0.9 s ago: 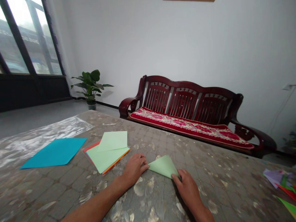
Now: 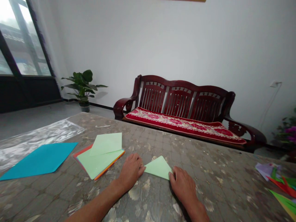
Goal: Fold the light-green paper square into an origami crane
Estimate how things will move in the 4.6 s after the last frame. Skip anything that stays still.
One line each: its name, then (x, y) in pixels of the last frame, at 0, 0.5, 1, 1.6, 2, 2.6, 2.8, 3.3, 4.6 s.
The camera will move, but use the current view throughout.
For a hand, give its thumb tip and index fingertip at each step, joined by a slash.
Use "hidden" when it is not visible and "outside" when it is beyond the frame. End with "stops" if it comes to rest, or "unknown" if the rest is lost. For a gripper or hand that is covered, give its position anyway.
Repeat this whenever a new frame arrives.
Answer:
left hand: (143, 166)/(141, 169) (142, 166)/(141, 169) (142, 165)/(141, 170) (141, 165)/(141, 169) (142, 165)/(141, 169) (140, 166)/(142, 163) (145, 169)/(153, 167) (154, 197)/(157, 173) (149, 194)/(146, 172)
right hand: (172, 173)/(173, 177) (173, 175)/(177, 182) (172, 171)/(176, 178) (172, 172)/(176, 180) (172, 171)/(176, 179) (172, 171)/(176, 179) (172, 171)/(176, 179) (172, 171)/(176, 177) (160, 196)/(161, 174)

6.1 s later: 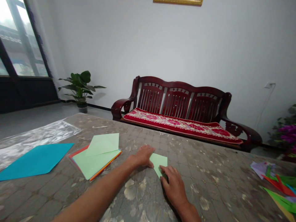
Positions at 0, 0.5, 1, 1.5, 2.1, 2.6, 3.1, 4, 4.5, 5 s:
light-green paper square: (159, 163) (160, 171) (156, 175) (160, 172) (162, 166) (162, 166) (160, 166) (159, 168) stops
left hand: (151, 168)/(154, 151) (149, 162)/(152, 157) (150, 164)/(148, 164) (149, 176)/(151, 176) (151, 169)/(149, 172) (147, 165)/(146, 169) (145, 168)/(148, 165) (144, 169)/(147, 171) (142, 171)/(145, 173) (143, 172)/(148, 170)
right hand: (165, 177)/(159, 169) (173, 175)/(168, 165) (168, 182)/(158, 174) (173, 181)/(163, 174) (169, 177)/(166, 180) (173, 171)/(172, 164) (173, 174)/(170, 167) (172, 171)/(168, 170) stops

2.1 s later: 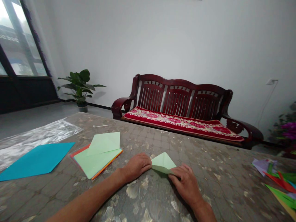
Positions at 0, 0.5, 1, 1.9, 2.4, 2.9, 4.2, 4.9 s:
left hand: (152, 167)/(151, 170) (149, 163)/(147, 167) (147, 166)/(150, 163) (145, 168)/(148, 169) (143, 169)/(147, 171) (144, 170)/(150, 168) (141, 168)/(144, 169) (150, 177)/(159, 171)
right hand: (170, 175)/(168, 177) (175, 168)/(174, 162) (175, 171)/(171, 165) (174, 169)/(170, 168) (173, 168)/(169, 166) stops

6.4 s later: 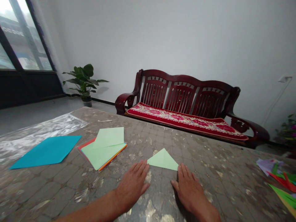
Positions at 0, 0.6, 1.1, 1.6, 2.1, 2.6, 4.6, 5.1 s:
light-green paper square: (163, 160) (164, 161) (165, 156) (158, 162) (156, 169) (160, 167) (160, 160) (161, 163)
left hand: (147, 184)/(149, 168) (145, 178)/(150, 165) (137, 172)/(142, 154) (144, 176)/(153, 172) (139, 171)/(147, 173) (144, 173)/(151, 165) (146, 162)/(146, 164) (146, 163)/(146, 166)
right hand: (175, 181)/(178, 169) (178, 163)/(180, 157) (173, 171)/(167, 164) (161, 179)/(157, 171) (173, 174)/(160, 169) (168, 174)/(165, 174) (178, 170)/(169, 161) (177, 168)/(169, 161)

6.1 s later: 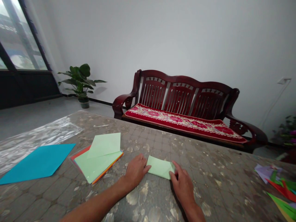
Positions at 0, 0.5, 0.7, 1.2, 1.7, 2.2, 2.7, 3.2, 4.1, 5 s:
left hand: (148, 165)/(145, 169) (148, 165)/(144, 168) (149, 165)/(144, 168) (149, 164)/(144, 167) (150, 163)/(145, 165) (151, 161)/(145, 165) (151, 164)/(145, 166) (150, 163)/(146, 163) (155, 188)/(163, 174) (142, 184)/(149, 171)
right hand: (174, 172)/(172, 162) (172, 173)/(168, 168) (172, 173)/(168, 169) (172, 174)/(169, 169) (172, 175)/(168, 169) (172, 175)/(169, 169) (173, 174)/(170, 169) (173, 174)/(170, 168) (175, 175)/(170, 169) (181, 174)/(178, 166)

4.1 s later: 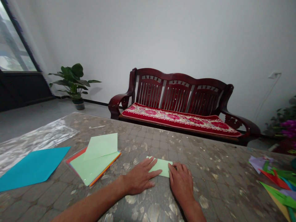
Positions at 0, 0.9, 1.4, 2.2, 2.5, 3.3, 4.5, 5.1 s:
light-green paper square: (160, 167) (158, 166) (158, 164) (160, 165) (160, 175) (162, 166) stops
left hand: (154, 186)/(161, 172) (141, 183)/(148, 169) (156, 174)/(160, 152) (157, 181)/(153, 176) (154, 178)/(157, 174) (152, 169)/(151, 172) (151, 163)/(145, 166) (151, 163)/(145, 166)
right hand: (173, 171)/(169, 166) (179, 170)/(176, 163) (174, 173)/(174, 157) (176, 172)/(168, 159) (170, 174)/(165, 173) (171, 174)/(169, 178) (173, 170)/(170, 167) (173, 170)/(169, 167)

